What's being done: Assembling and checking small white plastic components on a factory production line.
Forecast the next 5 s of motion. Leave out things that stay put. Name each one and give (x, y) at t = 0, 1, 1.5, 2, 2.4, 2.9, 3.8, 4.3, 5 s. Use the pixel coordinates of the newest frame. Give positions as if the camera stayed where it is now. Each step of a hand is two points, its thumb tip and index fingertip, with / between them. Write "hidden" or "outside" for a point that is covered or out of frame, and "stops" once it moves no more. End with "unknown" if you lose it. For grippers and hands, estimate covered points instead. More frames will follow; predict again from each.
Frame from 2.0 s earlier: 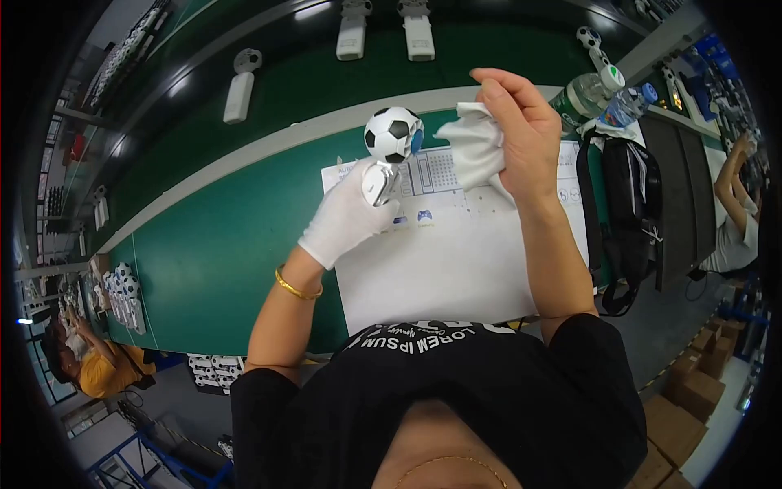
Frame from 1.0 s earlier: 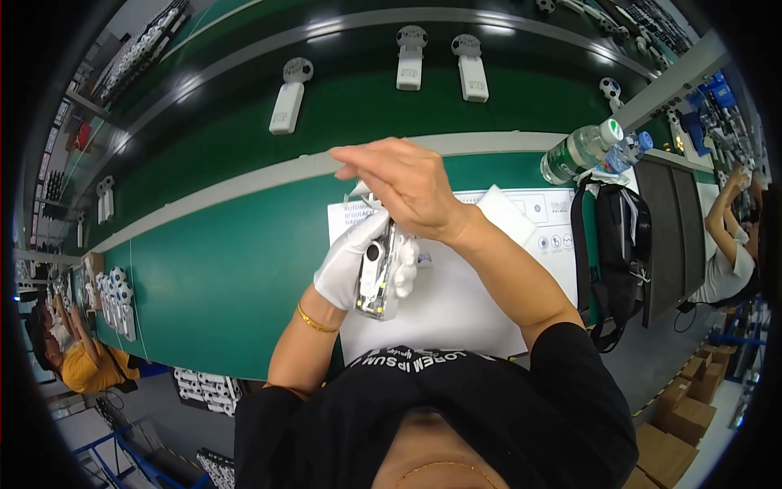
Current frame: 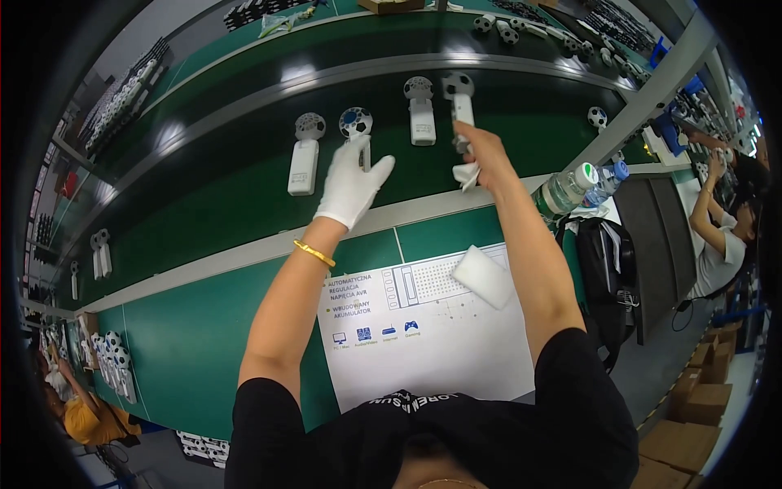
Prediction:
soccer-ball handheld fan: (357, 141) (543, 135) stops
soccer-ball handheld fan: (461, 110) (203, 299) (205, 313) stops
soccer-ball handheld fan: (420, 111) (450, 103) (307, 282) (326, 332) (347, 339) (342, 334) (352, 317) (374, 288) (376, 250)
white wiping cloth: (466, 172) (458, 161) (390, 335) hidden hidden hidden hidden (357, 248) (405, 173)
white sponge block: (484, 276) (484, 276) (484, 276) (475, 271) (404, 262) (398, 257) (464, 266) stops
left hand: (384, 159)/(368, 146) (213, 295)/(184, 282) (350, 257)/(343, 235) (348, 290)/(365, 282) (371, 297)/(386, 291) (367, 288)/(378, 288) (380, 301)/(383, 288) (395, 289)/(383, 273) (390, 240)/(392, 238)
right hand: (456, 124)/(455, 135) (451, 113)/(446, 123) (354, 310)/(356, 284) (481, 293)/(484, 257) (420, 282)/(400, 259) (428, 269)/(388, 266) (478, 278)/(454, 262) (351, 233)/(338, 226) (401, 131)/(393, 124)

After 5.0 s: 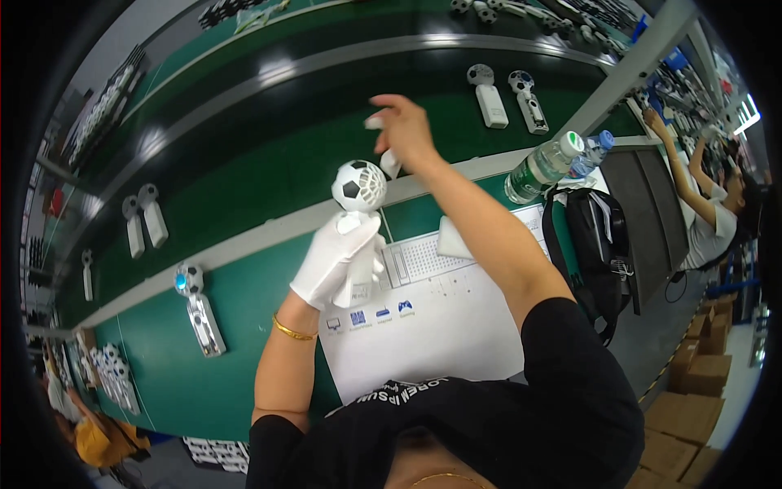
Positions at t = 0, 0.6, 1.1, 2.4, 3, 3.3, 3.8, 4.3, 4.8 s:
soccer-ball handheld fan: (358, 230) (280, 140) (503, 119) stops
soccer-ball handheld fan: (487, 97) (496, 90) (279, 193) (335, 294) (339, 290) (341, 289) (338, 296) (341, 313) (344, 333)
white wiping cloth: (387, 153) (504, 125) (390, 240) hidden hidden hidden hidden hidden (369, 272)
white sponge block: (455, 238) (455, 238) hidden (454, 246) (383, 258) (374, 241) (418, 220) (443, 254) (443, 254)
left hand: (375, 221)/(377, 219) (314, 167)/(292, 141) (324, 197)/(309, 175) (345, 305)/(334, 304) (341, 315)/(337, 313) (340, 313)/(339, 310) (339, 315)/(335, 314) (356, 310)/(347, 302) (342, 298)/(376, 307)
right hand: (380, 111)/(373, 105) (498, 109)/(503, 102) (343, 216)/(336, 191) (449, 217)/(446, 187) (398, 280)/(378, 255) (391, 257)/(371, 241) (432, 236)/(418, 215) (337, 269)/(312, 263) (316, 243)/(289, 246)

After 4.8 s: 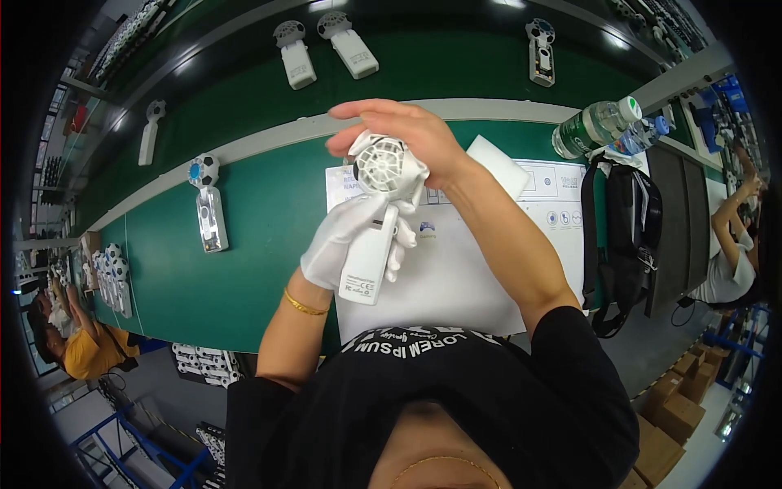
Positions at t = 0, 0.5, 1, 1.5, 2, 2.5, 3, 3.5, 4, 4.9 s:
soccer-ball handheld fan: (373, 220) (351, 210) (313, 144) (293, 55) (407, 32) stops
soccer-ball handheld fan: (348, 45) (348, 45) (396, 39) (426, 41) (356, 128) (374, 156) (384, 200) (358, 194) (348, 129) (438, 48)
soccer-ball handheld fan: (295, 54) (295, 54) (295, 54) (295, 54) (295, 54) (295, 54) (295, 54) (295, 54) (295, 54) (362, 99)
white wiping cloth: (409, 171) (394, 154) (436, 113) (460, 97) (422, 221) (383, 157) (429, 140) (358, 101) (460, 86) (423, 206)
left hand: (375, 191)/(406, 212) (336, 170)/(382, 204) (301, 120)/(343, 131) (311, 87)/(286, 67) (388, 131)/(367, 120) (394, 182)/(376, 156) (403, 205)/(413, 188) (349, 147)/(393, 169) (353, 96)/(383, 110) (401, 98)/(372, 78)
right hand: (360, 129)/(330, 128) (356, 109)/(330, 100) (407, 63)/(412, 54) (427, 60)/(444, 62) (381, 182)/(374, 172) (373, 92)/(359, 88) (346, 119)/(317, 131) (360, 86)/(343, 72) (448, 36)/(453, 28) (398, 159)/(390, 139)

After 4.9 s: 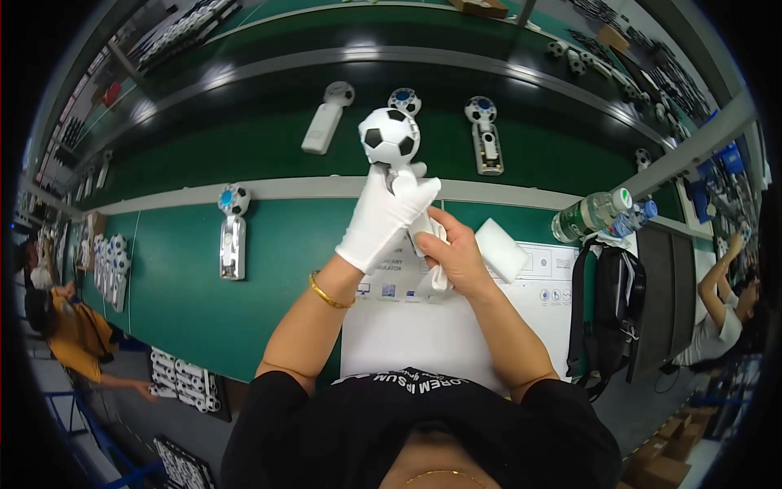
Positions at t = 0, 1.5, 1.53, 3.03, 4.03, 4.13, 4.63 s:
soccer-ball handheld fan: (403, 177) (332, 124) (332, 124) (427, 138) stops
soccer-ball handheld fan: (326, 119) (326, 119) (326, 119) (391, 252) (380, 261) (381, 257) (382, 253)
white wiping cloth: (435, 276) (427, 274) (425, 275) (482, 230) (448, 218) (451, 214) (466, 211)
white sponge block: (501, 249) (501, 249) (501, 249) (480, 259) (399, 234) (399, 232) (412, 223)
left hand: (435, 182)/(409, 156) (345, 115)/(339, 116) (340, 114)/(331, 114) (386, 264)/(382, 232) (384, 266)/(381, 240) stops
right hand: (421, 232)/(413, 212) (407, 226)/(388, 235) (407, 226)/(388, 234) (461, 233)/(468, 208) (427, 255)/(406, 247) (430, 253)/(408, 245) (434, 242)/(416, 230)

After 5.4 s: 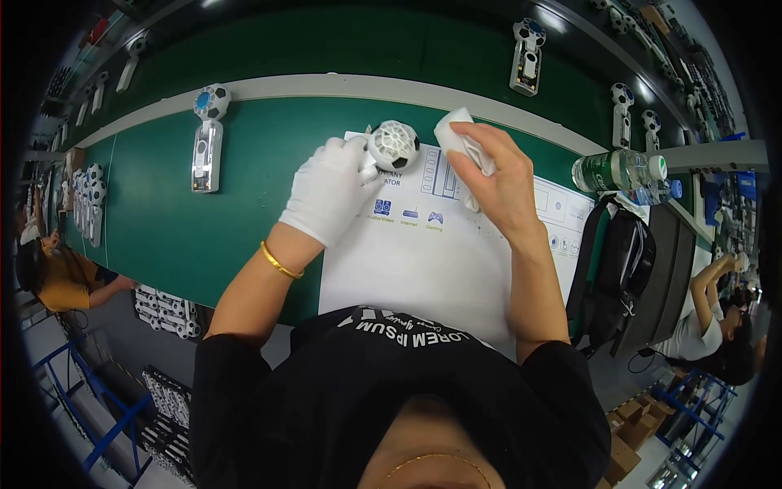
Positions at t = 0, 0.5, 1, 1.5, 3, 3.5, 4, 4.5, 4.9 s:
soccer-ball handheld fan: (208, 138) (208, 138) (208, 138) (208, 138) (199, 126) (337, 149) (369, 175) (369, 169) (355, 169)
soccer-ball handheld fan: (376, 159) (363, 155) (311, 166) (360, 200) (399, 6) stops
white wiping cloth: (474, 183) (483, 196) (495, 210) hidden (392, 159) (422, 160) hidden hidden hidden
white sponge block: (459, 137) (477, 153) (490, 168) (496, 172) (496, 172) (496, 172) (485, 161) (467, 153) (426, 126)
left hand: (373, 178)/(361, 146) (379, 166)/(377, 154) (307, 140)/(357, 143) (349, 144)/(398, 172) (228, 123)/(198, 111) (361, 164)/(349, 155) (387, 191)/(372, 169) (393, 179)/(374, 163) (389, 172)/(378, 163)
right hand: (458, 158)/(461, 130) (472, 168)/(478, 145) (493, 170)/(502, 147) (397, 95)/(384, 70) (381, 131)/(373, 126) (421, 97)/(407, 92) (480, 164)/(494, 133) (468, 177)/(467, 141) (444, 156)/(417, 138)

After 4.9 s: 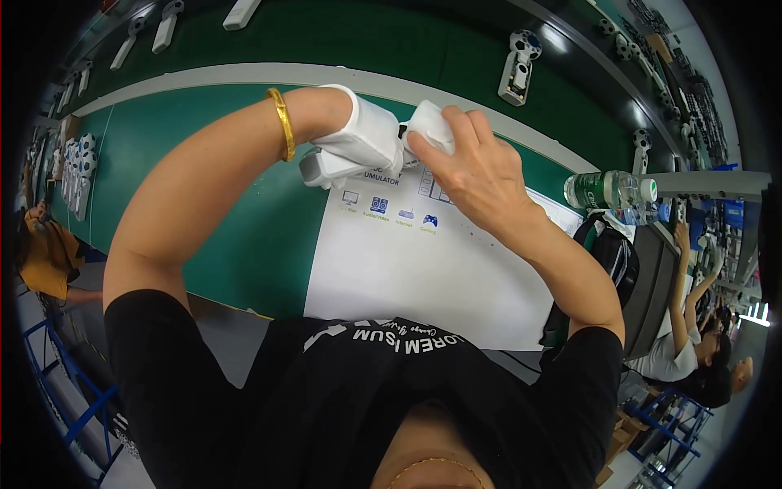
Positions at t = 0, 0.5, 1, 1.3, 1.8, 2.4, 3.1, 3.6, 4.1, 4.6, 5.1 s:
soccer-ball handheld fan: (360, 159) (358, 156) (393, 160) (406, 169) (441, 195) (416, 108) (561, 71) stops
soccer-ball handheld fan: (242, 12) (242, 12) (242, 12) (242, 12) (242, 12) (242, 12) outside (386, 57) (350, 90) (363, 125) (386, 185)
white wiping cloth: hidden hidden hidden hidden (444, 167) (430, 141) (397, 184) (419, 165) (518, 156) (498, 150) (451, 138)
white sponge block: (430, 128) (437, 135) (487, 185) (496, 183) (496, 183) (496, 183) (496, 183) (496, 183) (496, 183) (496, 183) hidden
left hand: (389, 170)/(377, 162) (391, 171)/(374, 169) (385, 179)/(374, 173) (407, 195)/(402, 182) (406, 168)/(421, 198) (416, 78)/(422, 110) (387, 13)/outside (399, 83)/(385, 72) (366, 124)/(352, 106) (390, 152)/(382, 128) (395, 166)/(407, 183)
right hand: (443, 160)/(420, 139) (449, 166)/(425, 145) (495, 169)/(498, 147) (401, 131)/(384, 116) (430, 92)/(398, 78) (452, 108)/(442, 96) (394, 133)/(384, 123) (421, 119)/(411, 111) (514, 102)/(514, 96) (367, 64)/(348, 39) (387, 65)/(343, 60)

